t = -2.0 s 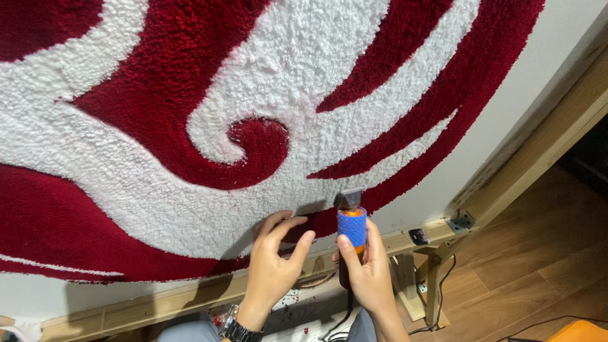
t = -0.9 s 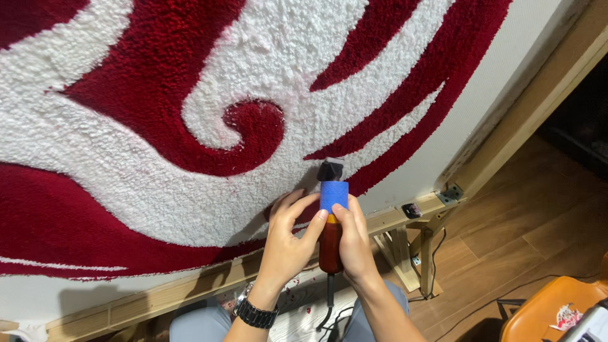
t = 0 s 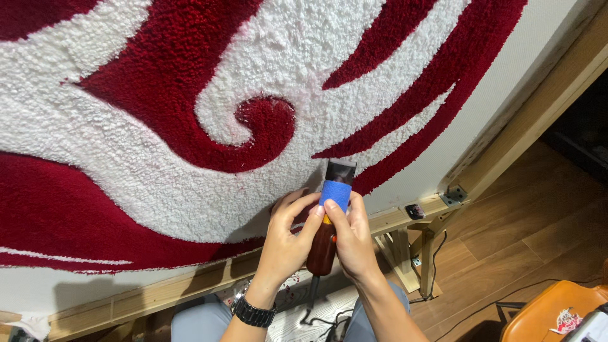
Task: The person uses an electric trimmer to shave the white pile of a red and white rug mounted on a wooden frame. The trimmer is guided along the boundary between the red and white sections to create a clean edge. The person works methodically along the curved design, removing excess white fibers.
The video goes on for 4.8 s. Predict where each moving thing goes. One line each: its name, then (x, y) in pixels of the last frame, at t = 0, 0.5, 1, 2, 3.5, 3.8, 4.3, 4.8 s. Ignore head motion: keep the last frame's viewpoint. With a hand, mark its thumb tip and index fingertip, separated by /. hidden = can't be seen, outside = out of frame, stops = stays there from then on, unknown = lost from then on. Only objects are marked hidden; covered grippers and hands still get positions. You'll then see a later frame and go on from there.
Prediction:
electric trimmer with blue grip: (330, 214) (329, 203) (324, 203) (328, 200) (338, 195) (341, 193) (347, 190) (343, 197)
left hand: (320, 209)/(323, 196) (316, 207)/(325, 191) (309, 208)/(319, 195) (313, 205)/(322, 189) (327, 200)/(333, 182) (330, 198)/(336, 180) (339, 194)/(341, 176) (332, 202)/(336, 185)
right hand: (330, 203)/(330, 197) (336, 187)/(323, 203) (334, 186)/(314, 198) (336, 182)/(319, 199) (344, 173)/(326, 196) (348, 172)/(328, 194) (353, 168)/(334, 190) (351, 177)/(334, 192)

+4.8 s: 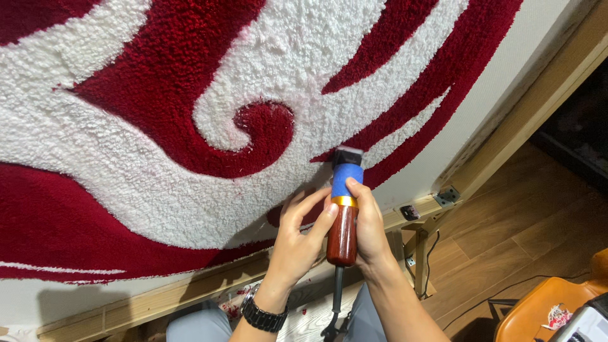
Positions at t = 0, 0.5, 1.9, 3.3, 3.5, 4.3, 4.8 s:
electric trimmer with blue grip: (344, 200) (348, 195) (350, 203) (305, 219) (304, 217) (306, 214) (307, 211)
left hand: (333, 207)/(336, 189) (338, 201)/(341, 185) (339, 195)/(343, 183) (306, 190)/(298, 192) (308, 189)/(300, 193) (306, 187)/(307, 191) (307, 183)/(308, 189)
right hand: (351, 181)/(334, 195) (353, 175)/(335, 194) (348, 190)/(341, 184) (315, 203)/(295, 202) (311, 206)/(291, 205) (310, 201)/(301, 197) (310, 198)/(302, 196)

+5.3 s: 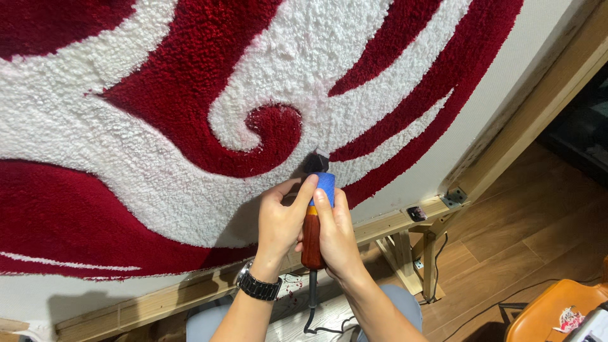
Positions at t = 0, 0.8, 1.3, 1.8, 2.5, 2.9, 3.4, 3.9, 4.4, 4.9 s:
electric trimmer with blue grip: (316, 208) (344, 209) (348, 205) (350, 200) (357, 200) (361, 199) (363, 194) (365, 190) (367, 188) (378, 192)
left hand: (318, 181)/(316, 188) (337, 189)/(335, 191) (339, 185)/(335, 187) (340, 179)/(335, 180) (346, 178)/(343, 179) (352, 177)/(348, 180) (351, 173)/(347, 176) (353, 168)/(349, 170) (356, 166)/(352, 167) (363, 173)/(359, 177)
right hand: (320, 194)/(313, 193) (336, 204)/(344, 188) (340, 199)/(346, 184) (340, 193)/(346, 178) (346, 193)/(353, 179) (350, 193)/(357, 179) (352, 187)/(359, 174) (354, 184)/(361, 171) (355, 182)/(362, 168) (363, 189)/(369, 175)

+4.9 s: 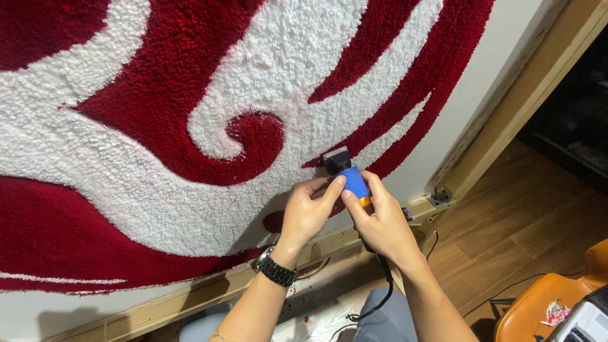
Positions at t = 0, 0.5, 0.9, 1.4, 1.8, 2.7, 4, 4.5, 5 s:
electric trimmer with blue grip: (361, 196) (361, 192) (359, 190) (359, 187) (358, 185) (356, 192) (340, 202) (338, 197) (336, 203)
left hand: (344, 178)/(342, 181) (342, 173)/(341, 179) (342, 171)/(342, 176) (341, 167)/(341, 173) (339, 164)/(341, 172) (337, 171)/(338, 177) (326, 181)/(332, 194) (321, 175)/(328, 189) (320, 181)/(328, 193)
right hand: (346, 193)/(352, 179) (346, 190)/(351, 176) (345, 186)/(351, 173) (345, 185)/(350, 169) (343, 183)/(350, 167) (341, 189)/(348, 174) (330, 194)/(335, 184) (326, 193)/(333, 181) (328, 195)/(330, 186)

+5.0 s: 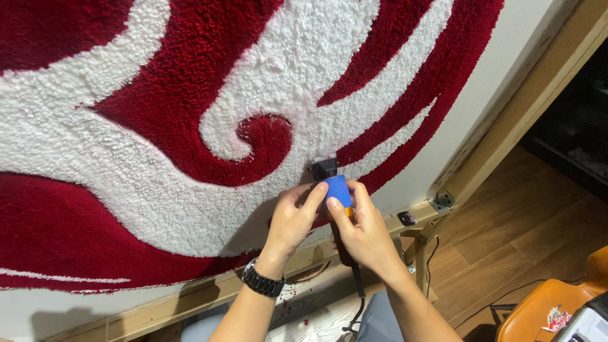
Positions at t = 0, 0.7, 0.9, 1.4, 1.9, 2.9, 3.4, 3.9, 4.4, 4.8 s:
electric trimmer with blue grip: (343, 206) (339, 203) (340, 201) (341, 202) (342, 199) (342, 195) (344, 196) (353, 200) (354, 195) (356, 193)
left hand: (328, 184)/(335, 195) (321, 181)/(327, 186) (320, 178)/(326, 184) (321, 180)/(327, 185) (320, 176)/(326, 181) (321, 170)/(326, 175) (322, 171)/(330, 178) (337, 177)/(339, 185) (337, 172)/(339, 178) (337, 169)/(341, 176)
right hand: (335, 198)/(337, 189) (327, 198)/(336, 183) (330, 196)/(337, 181) (333, 197)/(339, 182) (331, 195)/(338, 179) (332, 190)/(338, 173) (333, 192)/(339, 174) (341, 196)/(347, 180) (342, 191)/(348, 175) (344, 188)/(350, 174)

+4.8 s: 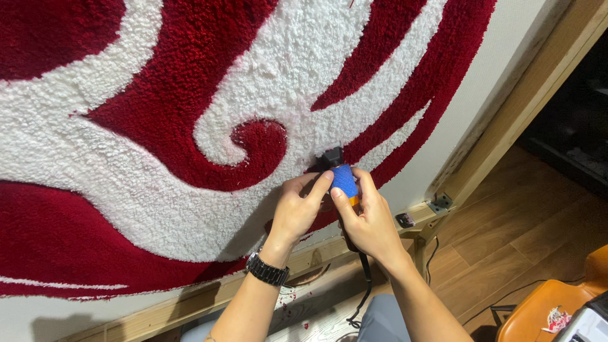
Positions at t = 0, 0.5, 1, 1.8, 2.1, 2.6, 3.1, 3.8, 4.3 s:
electric trimmer with blue grip: (351, 196) (353, 194) (362, 192) (365, 188) (372, 187) (373, 184) (373, 185) (369, 184) (366, 186)
left hand: (331, 172)/(336, 179) (333, 170)/(335, 178) (343, 173)/(346, 180) (344, 169)/(346, 176) (349, 169)/(352, 176) (349, 171)/(353, 177) (350, 170)/(354, 178) (343, 170)/(347, 176) (342, 171)/(344, 176)
right hand: (339, 191)/(345, 176) (341, 190)/(346, 174) (346, 192)/(354, 172) (347, 188)/(355, 166) (353, 188)/(360, 163) (353, 188)/(358, 161) (354, 190)/(359, 161) (351, 189)/(356, 160) (348, 191)/(353, 161)

